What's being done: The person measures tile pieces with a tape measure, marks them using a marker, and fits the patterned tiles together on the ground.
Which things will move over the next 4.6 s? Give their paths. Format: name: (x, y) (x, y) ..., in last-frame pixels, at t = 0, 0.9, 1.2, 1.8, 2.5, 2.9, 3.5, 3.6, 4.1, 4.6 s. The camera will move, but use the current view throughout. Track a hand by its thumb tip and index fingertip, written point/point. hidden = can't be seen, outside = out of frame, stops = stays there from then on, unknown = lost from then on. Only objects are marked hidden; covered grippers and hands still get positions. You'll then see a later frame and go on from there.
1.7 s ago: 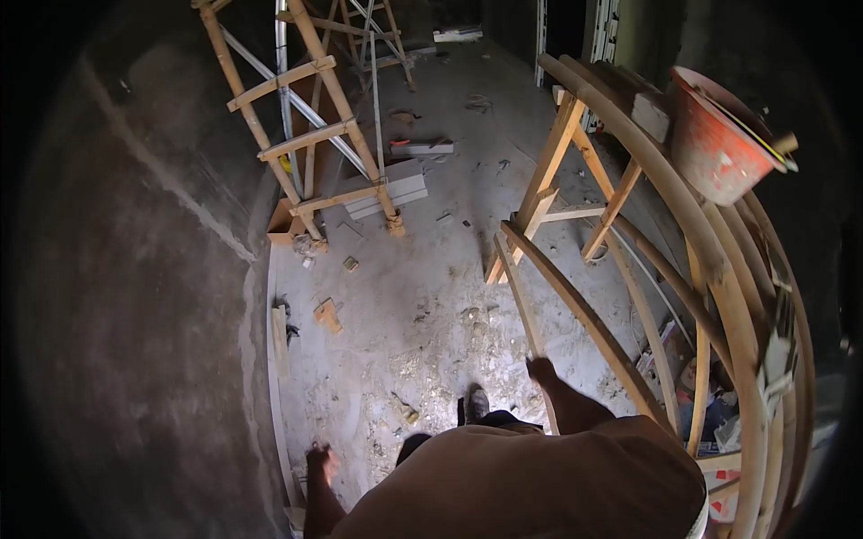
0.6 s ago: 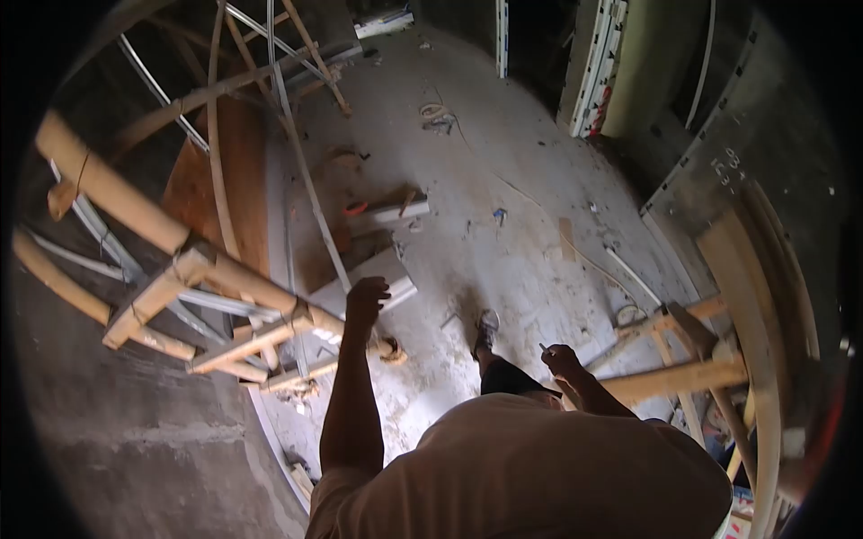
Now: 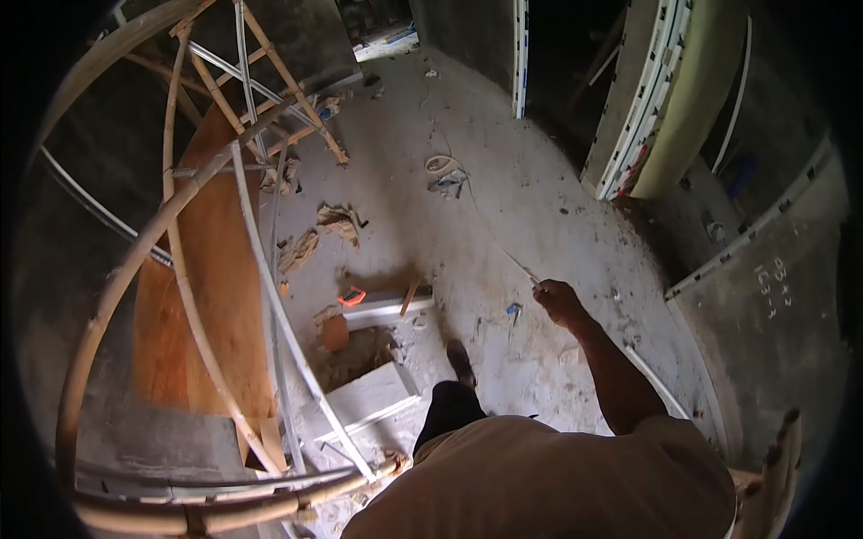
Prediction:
marker with white cap: (535, 283) hidden hidden hidden (421, 233) (408, 243) (441, 197) (458, 195) hidden hidden
left hand: (383, 469)/(385, 477) (399, 199)/(397, 207) (403, 240)/(405, 248) (440, 271)/(441, 273) (570, 402)/(574, 397) (564, 391)/(567, 387) (453, 368)/(458, 369) (447, 359)/(452, 362) (467, 353)/(470, 357) (510, 447)/(513, 445)
right hand: (535, 293)/(538, 293) (564, 213)/(567, 216) (527, 121)/(529, 122) (480, 182)/(484, 185) (424, 236)/(431, 233) (412, 245)/(419, 242) (451, 201)/(454, 199) (465, 196)/(469, 195) (443, 187)/(446, 185) (426, 222)/(433, 221)

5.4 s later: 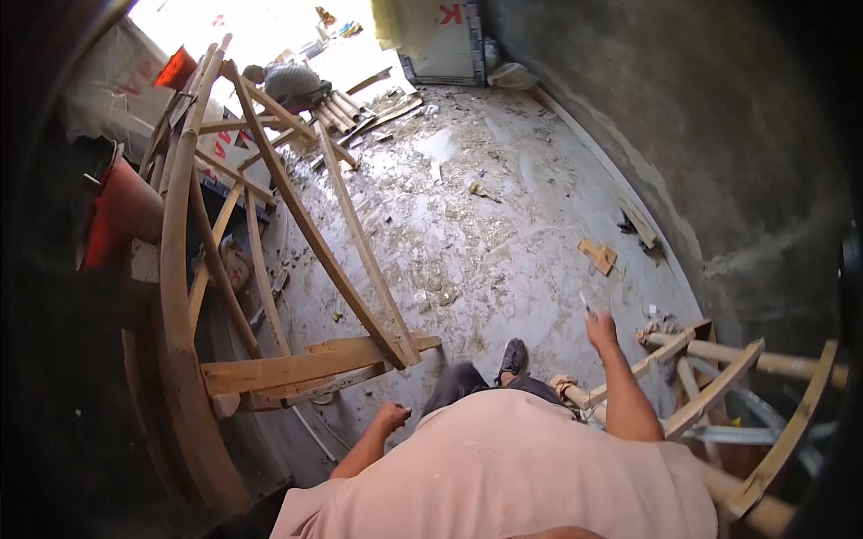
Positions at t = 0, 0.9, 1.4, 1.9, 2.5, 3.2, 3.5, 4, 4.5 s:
marker with white cap: (587, 305) (522, 143) (342, 40) (301, 48) (294, 80) (244, 49) (239, 47) (229, 44) (250, 57)
left hand: (410, 409)/(406, 417) (333, 141)/(335, 146) (338, 42)/(342, 48) (305, 48)/(308, 49) (293, 78)/(297, 81) (246, 47)/(246, 49) (239, 46)/(239, 48) (230, 43)/(230, 44) (250, 56)/(251, 57)
right hand: (586, 317)/(590, 322) (523, 147)/(522, 148) (353, 38)/(355, 38) (356, 25)/(358, 27) (303, 13)/(303, 15) (318, 21)/(321, 20) (307, 27)/(309, 27) (299, 18)/(301, 18) (298, 9)/(299, 9)

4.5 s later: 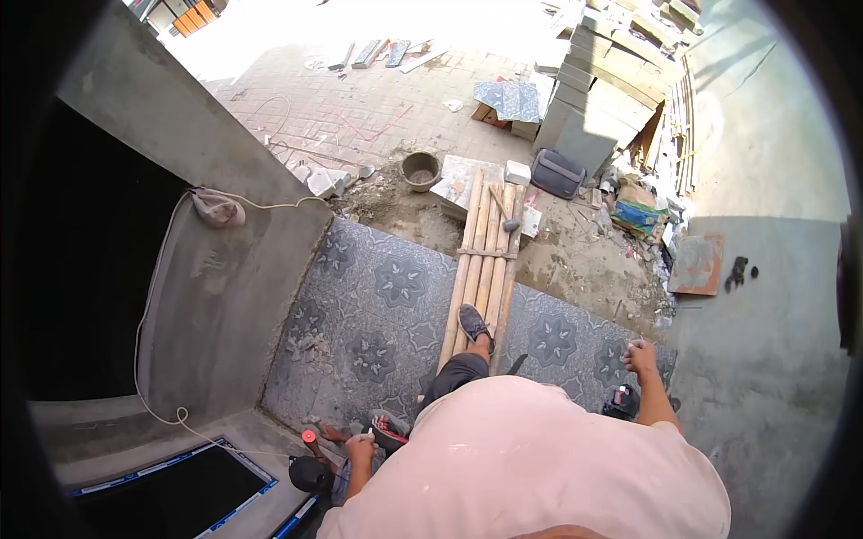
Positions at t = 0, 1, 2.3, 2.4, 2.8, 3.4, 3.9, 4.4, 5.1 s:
marker with white cap: (369, 433) hidden (468, 356) (458, 356) (461, 356) (465, 357) (455, 353) (455, 356) (454, 361)
left hand: (371, 430)/(372, 433) (381, 359)/(387, 362) (470, 356)/(474, 357) (462, 355)/(466, 355) (458, 353)/(460, 354) (431, 344)/(435, 345) (447, 349)/(451, 351) (454, 354)/(457, 355) (448, 357)/(451, 358)
right hand: (628, 346)/(626, 347) (568, 167)/(568, 166) (476, 144)/(476, 147) (471, 150)/(472, 152) (479, 156)/(479, 158) (484, 154)/(484, 153) (473, 156)/(475, 156) (463, 158)/(464, 160) (469, 160)/(470, 161)

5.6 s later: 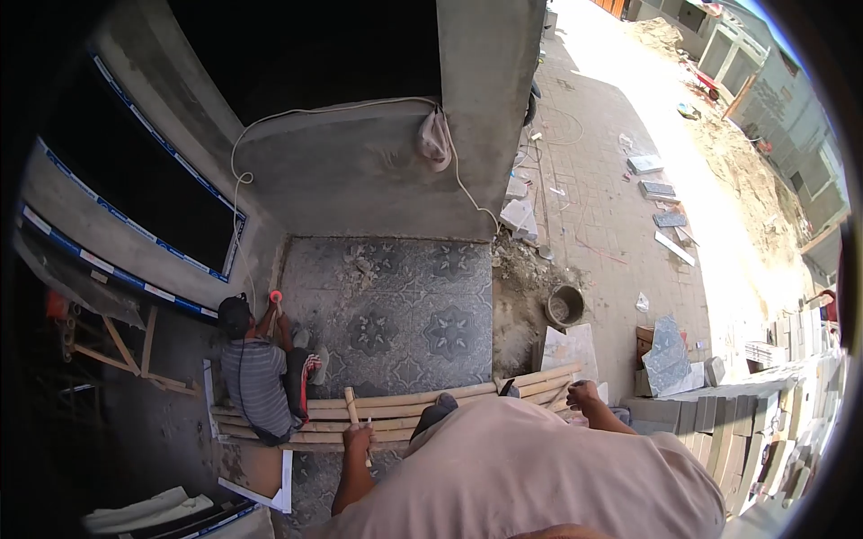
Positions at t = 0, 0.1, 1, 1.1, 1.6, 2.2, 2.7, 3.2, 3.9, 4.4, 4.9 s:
marker with white cap: (368, 429) (369, 425) (371, 444) (368, 440) (383, 411) (404, 371) (506, 330) (530, 298) (507, 205) (497, 216) hidden
left hand: (371, 424)/(371, 428) (370, 427)/(370, 430) (373, 441)/(373, 445) (370, 439)/(371, 443) (366, 417)/(372, 424) (406, 375)/(405, 376) (506, 333)/(504, 335) (531, 298)/(529, 297) (492, 199)/(503, 195) (489, 207)/(487, 206) (516, 183)/(519, 183)
right hand: (568, 388)/(568, 388) (566, 385)/(566, 386) (558, 370)/(557, 371) (559, 372)/(558, 373) (587, 408)/(586, 409) (588, 453)/(586, 454) (649, 398)/(646, 400) (635, 441)/(633, 443) (739, 242)/(743, 248) (601, 182)/(601, 183) (641, 235)/(641, 238)

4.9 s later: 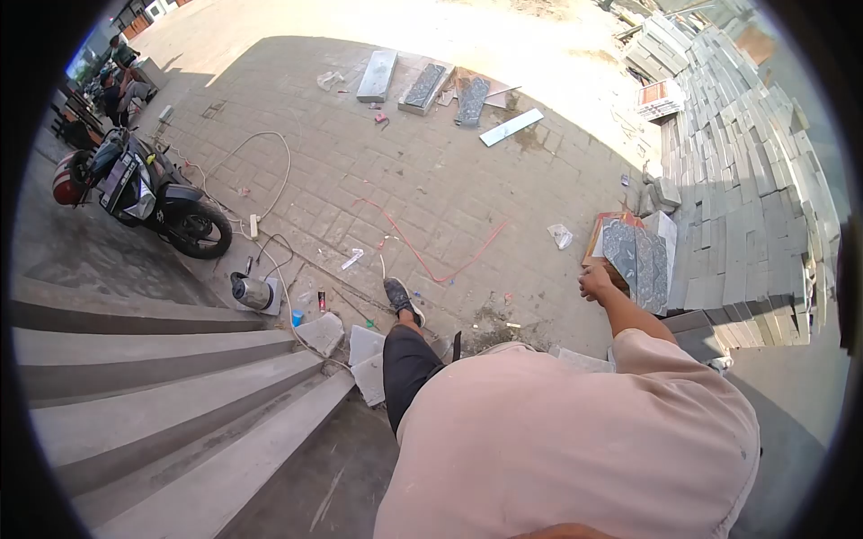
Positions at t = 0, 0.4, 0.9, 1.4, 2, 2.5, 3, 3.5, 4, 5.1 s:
marker with white cap: hidden hidden hidden hidden (599, 179) (582, 167) (551, 229) (573, 294) (589, 352) (592, 347)
left hand: (371, 448)/(374, 447) (302, 303)/(306, 304) (402, 126)/(398, 131) (564, 109)/(556, 108) (601, 190)/(599, 189) (587, 187)/(585, 187) (552, 238)/(551, 235) (551, 279)/(551, 276) (587, 356)/(587, 352) (589, 357)/(589, 355)
right hand: (576, 282)/(576, 283) (558, 218)/(559, 219) (554, 280)/(554, 284) (527, 347)/(523, 348) (417, 209)/(417, 205) (401, 414)/(395, 421) outside outside outside outside

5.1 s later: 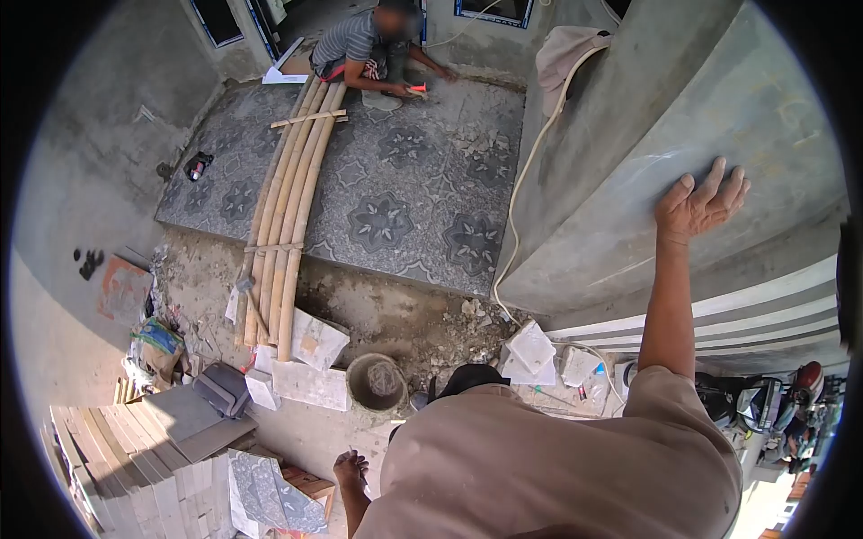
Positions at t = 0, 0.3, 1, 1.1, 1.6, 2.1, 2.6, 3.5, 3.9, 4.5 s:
marker with white cap: (356, 462) (355, 467) (461, 376) (385, 425) outside outside outside outside outside outside
left hand: (354, 451)/(355, 452) (355, 458)/(356, 460) (451, 399)/(452, 379) (390, 440)/(392, 436) outside outside outside outside outside outside
right hand: (694, 176)/(721, 156) (691, 176)/(720, 157) (695, 182)/(719, 161) (696, 184)/(720, 162) (476, 454)/(455, 453) outside outside outside outside outside

